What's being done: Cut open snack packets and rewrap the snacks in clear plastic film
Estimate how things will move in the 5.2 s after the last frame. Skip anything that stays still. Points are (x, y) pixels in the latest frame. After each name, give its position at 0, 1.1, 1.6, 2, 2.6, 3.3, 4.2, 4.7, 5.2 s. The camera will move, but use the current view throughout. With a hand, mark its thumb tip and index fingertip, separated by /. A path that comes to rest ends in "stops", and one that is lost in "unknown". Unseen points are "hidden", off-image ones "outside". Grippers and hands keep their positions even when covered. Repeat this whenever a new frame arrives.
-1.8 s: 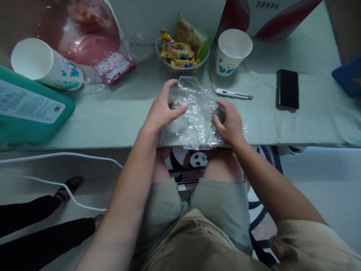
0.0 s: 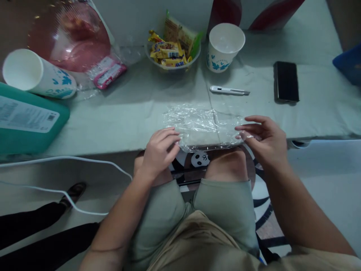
clear plastic film sheet: (204, 129) (192, 133) (196, 122) (190, 120) (180, 131) (180, 133) (176, 110) (212, 96) (214, 83)
left hand: (178, 145)/(184, 142) (171, 130)/(168, 135) (163, 111)/(163, 116) (146, 106)/(147, 114) (141, 123)/(143, 128) (142, 128)/(143, 132) (138, 85)/(135, 78) (198, 92)/(193, 98) (199, 99)/(197, 80)
right hand: (238, 133)/(242, 122) (223, 147)/(221, 156) (238, 122)/(247, 112) (233, 117)/(239, 111) (217, 123)/(220, 116) (218, 127)/(226, 114) (194, 137)/(202, 136) (226, 95)/(218, 107) (225, 103)/(243, 85)

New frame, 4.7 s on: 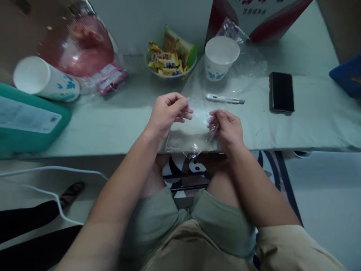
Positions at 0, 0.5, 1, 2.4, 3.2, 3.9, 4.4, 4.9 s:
clear plastic film sheet: (204, 105) (207, 92) (201, 96) (192, 110) (202, 111) hidden hidden hidden
clear plastic film wrapper: (104, 83) (104, 83) (104, 83) (104, 83) (104, 83) (104, 83) (104, 83) (95, 93)
pink snack packets: (110, 79) (110, 79) (110, 79) (110, 79) (110, 79) (110, 79) (110, 79) (104, 90)
left hand: (190, 101)/(186, 107) (191, 108)/(190, 90) (184, 101)/(186, 102) (177, 107)/(176, 101) (199, 107)/(198, 114) (178, 87)/(177, 95) (174, 93)/(170, 99) (162, 108)/(169, 100)
right hand: (217, 105)/(211, 115) (218, 111)/(237, 95) (214, 109)/(213, 106) (201, 111)/(210, 101) (199, 109)/(209, 99) unknown

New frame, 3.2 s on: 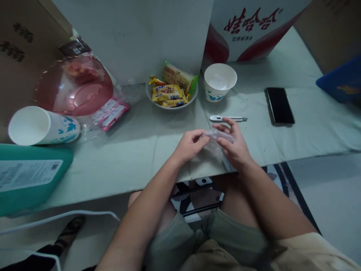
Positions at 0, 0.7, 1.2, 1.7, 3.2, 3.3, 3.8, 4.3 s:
clear plastic film wrapper: (104, 119) (104, 119) (104, 119) (97, 128) (182, 162) (183, 161) (186, 154) (188, 157)
pink snack packets: (111, 114) (111, 114) (111, 114) (108, 123) (187, 155) (188, 155) (187, 142) (188, 144)
left hand: (213, 137)/(211, 141) (189, 119)/(188, 126) (182, 121)/(180, 128) (172, 136)/(176, 125) (190, 142)/(185, 124) (192, 142)/(185, 121) (184, 131)/(186, 127) (174, 143)/(186, 141)

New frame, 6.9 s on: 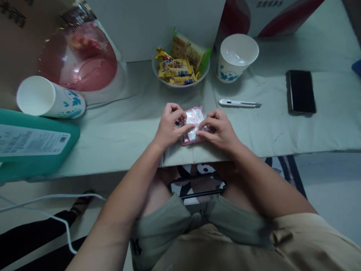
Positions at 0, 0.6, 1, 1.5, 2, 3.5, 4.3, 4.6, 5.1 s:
clear plastic film wrapper: (192, 126) (195, 126) (195, 125) (193, 125) (196, 129) (193, 123) (190, 118) (195, 109) (191, 111)
white utility knife: (240, 104) (240, 104) (240, 104) (229, 105) (242, 110) (232, 97) (238, 97) stops
left hand: (195, 125)/(185, 123) (191, 155)/(195, 126) (195, 129)/(190, 125) (192, 127)/(186, 125) (193, 129)/(188, 122) (196, 131)/(189, 116) (157, 115)/(153, 122) (185, 123)/(179, 123) (169, 118)/(162, 125)
right hand: (194, 132)/(197, 130) (196, 130)/(204, 132) (200, 132)/(192, 132) (230, 108)/(227, 102) (241, 102)/(236, 96) (232, 104)/(227, 93) (222, 136)/(216, 121) (215, 128)/(215, 118) (203, 124)/(203, 116)

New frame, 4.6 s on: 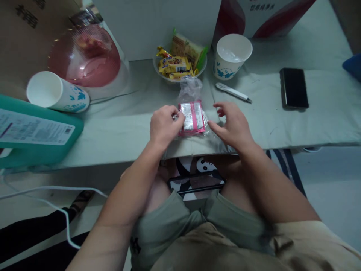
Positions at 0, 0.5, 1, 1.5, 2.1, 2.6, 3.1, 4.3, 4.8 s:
clear plastic film wrapper: (192, 102) (188, 103) (199, 111) (190, 107) (185, 103) (180, 100) (178, 102) (183, 126) (189, 127)
pink snack packets: (192, 118) (192, 111) (210, 111) (210, 100) (236, 29) (175, 52) (176, 50) (179, 50) (179, 50)
left hand: (182, 115)/(177, 116) (167, 107)/(161, 115) (186, 105)/(179, 112) (173, 127)/(164, 115) (164, 111)/(158, 107) (162, 109)/(157, 105) (163, 110)/(156, 106) (144, 108)/(136, 105) (171, 105)/(170, 109)
right hand: (211, 121)/(212, 112) (199, 116)/(200, 109) (209, 114)/(212, 107) (210, 106)/(218, 99) (244, 46)/(247, 9) (174, 57)/(171, 41) (170, 50)/(168, 21) (216, 146)/(208, 147) (217, 144)/(214, 152)

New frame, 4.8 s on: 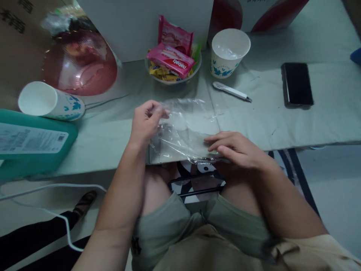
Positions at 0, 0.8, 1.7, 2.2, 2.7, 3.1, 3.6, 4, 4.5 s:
clear plastic film wrapper: (185, 131) (187, 124) (194, 118) (190, 124) (191, 124) (181, 144) (201, 124) (205, 133) (198, 132)
left hand: (165, 108)/(164, 113) (164, 115)/(162, 111) (153, 113)/(151, 112) (147, 94)/(153, 114) (161, 123)/(153, 100) (162, 139)/(171, 110) (142, 101)/(180, 101) (190, 117)/(190, 110) (188, 116)/(186, 99)
right hand: (214, 149)/(211, 157) (218, 105)/(223, 110) (236, 106)/(241, 112) (231, 106)/(233, 107) (245, 116)/(249, 96) (189, 134)/(178, 110) (199, 120)/(205, 121) (209, 117)/(214, 105) (205, 121)/(214, 99)

